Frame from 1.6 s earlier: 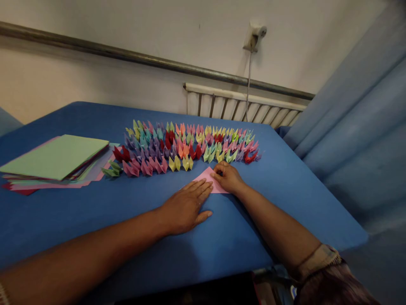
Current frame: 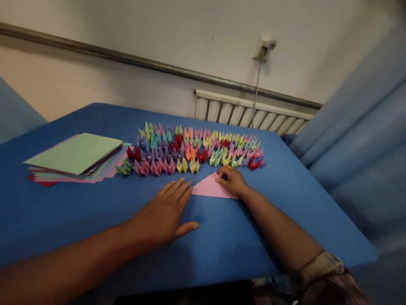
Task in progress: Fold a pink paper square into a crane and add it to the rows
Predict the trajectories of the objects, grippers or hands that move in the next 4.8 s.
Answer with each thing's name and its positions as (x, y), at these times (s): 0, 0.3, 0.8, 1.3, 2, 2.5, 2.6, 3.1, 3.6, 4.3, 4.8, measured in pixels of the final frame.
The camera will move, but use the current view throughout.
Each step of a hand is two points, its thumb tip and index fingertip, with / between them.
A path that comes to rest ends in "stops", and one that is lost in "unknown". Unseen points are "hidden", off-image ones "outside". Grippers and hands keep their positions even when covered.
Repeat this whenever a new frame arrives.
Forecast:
pink paper square: (213, 186) (211, 183) (211, 186) (214, 185) (215, 184) (220, 184) (220, 185) (210, 185) stops
left hand: (200, 226)/(196, 192) (225, 224)/(224, 193) (248, 235)/(249, 210) (215, 222)/(215, 191) (215, 223)/(219, 194) (213, 223)/(218, 195) (212, 224)/(216, 196) (207, 224)/(205, 193) (211, 214)/(202, 182) (211, 203)/(208, 178) (207, 197)/(207, 172)
right hand: (217, 180)/(220, 179) (217, 179)/(220, 179) (217, 179)/(221, 178) (219, 178)/(219, 173) (221, 214)/(225, 193) (202, 205)/(207, 183) (200, 200)/(203, 181) (220, 192)/(220, 177) (235, 188)/(228, 174) (219, 190)/(227, 179) (222, 193)/(226, 191)

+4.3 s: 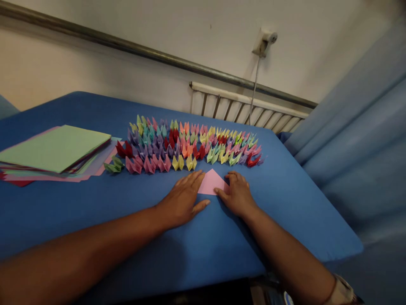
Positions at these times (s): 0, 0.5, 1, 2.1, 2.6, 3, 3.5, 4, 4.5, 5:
pink paper square: (211, 183) (210, 183) (215, 185) (219, 214) (224, 210) (215, 187) stops
left hand: (209, 202)/(205, 176) (204, 196)/(204, 170) (207, 182)/(203, 177) (190, 203)/(214, 188) (210, 217)/(222, 220) (202, 197)/(214, 193) (203, 193)/(211, 191) (205, 192)/(201, 196) (203, 195)/(207, 179) (203, 195)/(207, 181)
right hand: (216, 188)/(224, 177) (219, 191)/(223, 190) (238, 183)/(240, 176) (228, 193)/(221, 181) (230, 189)/(223, 179) (236, 206)/(220, 187) (227, 201)/(221, 191) (229, 190)/(229, 191) (222, 191)/(231, 177) (219, 190)/(225, 175)

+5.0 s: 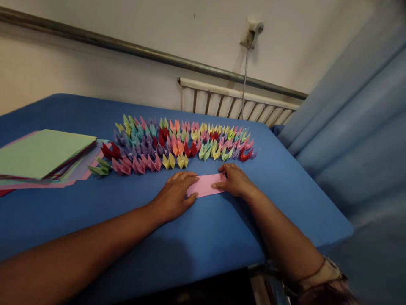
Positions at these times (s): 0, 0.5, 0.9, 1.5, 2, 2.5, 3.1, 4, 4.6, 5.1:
pink paper square: (207, 185) (207, 181) (206, 183) (205, 179) stops
left hand: (196, 193)/(200, 179) (199, 186)/(190, 161) (195, 178)/(193, 185) (190, 174)/(189, 182) (194, 177)/(192, 182) (194, 177)/(192, 181) (193, 177)/(189, 183) stops
right hand: (213, 187)/(219, 172) (218, 182)/(225, 180) (218, 184)/(226, 181) (225, 176)/(232, 174) (223, 175)/(230, 177) (224, 174)/(231, 178) (227, 171)/(234, 174) (228, 168)/(236, 172) (228, 170)/(235, 165) (227, 170)/(234, 166)

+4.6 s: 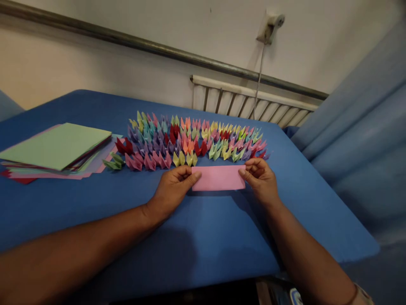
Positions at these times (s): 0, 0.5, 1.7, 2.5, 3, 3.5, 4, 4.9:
pink paper square: (218, 178) (218, 179) (217, 190) (221, 189) (223, 189) (221, 189) stops
left hand: (202, 174)/(197, 181) (202, 174)/(195, 182) (202, 186)/(200, 188) (216, 225)/(228, 200) (215, 225)/(226, 200) (217, 226)/(228, 200) (208, 227)/(220, 199) (216, 237)/(222, 197)
right hand: (240, 171)/(248, 166) (239, 171)/(246, 167) (236, 183)/(234, 178) (235, 183)/(233, 177) (217, 220)/(217, 197) (233, 219)/(239, 197) (224, 211)/(226, 191) (217, 213)/(223, 190)

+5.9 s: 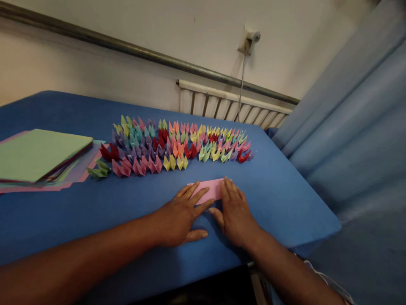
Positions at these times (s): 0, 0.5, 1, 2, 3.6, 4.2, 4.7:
pink paper square: (209, 191) (205, 192) (211, 191) (206, 212) (212, 183) stops
left hand: (207, 236)/(214, 201) (198, 238)/(204, 200) (199, 200)/(201, 195) (201, 202)/(203, 209) (201, 190)/(198, 193) (198, 186)/(203, 168) (204, 199)/(209, 196)
right hand: (210, 208)/(220, 184) (209, 201)/(216, 181) (235, 185)/(231, 173) (241, 167)/(228, 166) (224, 194)/(223, 190) (221, 186)/(227, 190) (215, 189)/(222, 175)

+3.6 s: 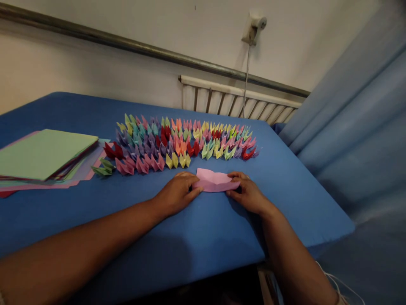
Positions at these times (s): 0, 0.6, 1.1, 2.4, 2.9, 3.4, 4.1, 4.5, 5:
pink paper square: (214, 181) (214, 184) (214, 184) (210, 181) stops
left hand: (203, 188)/(200, 191) (201, 184)/(205, 166) (207, 197)/(211, 194) (200, 179)/(199, 179) (199, 176)/(197, 176) (200, 178)/(198, 179) (195, 176)/(193, 185) (193, 176)/(191, 187) (192, 174)/(186, 189)
right hand: (228, 192)/(226, 188) (224, 184)/(230, 189) (218, 187)/(226, 173) (223, 180)/(228, 165) (227, 173)/(232, 178) (229, 172)/(235, 177) stops

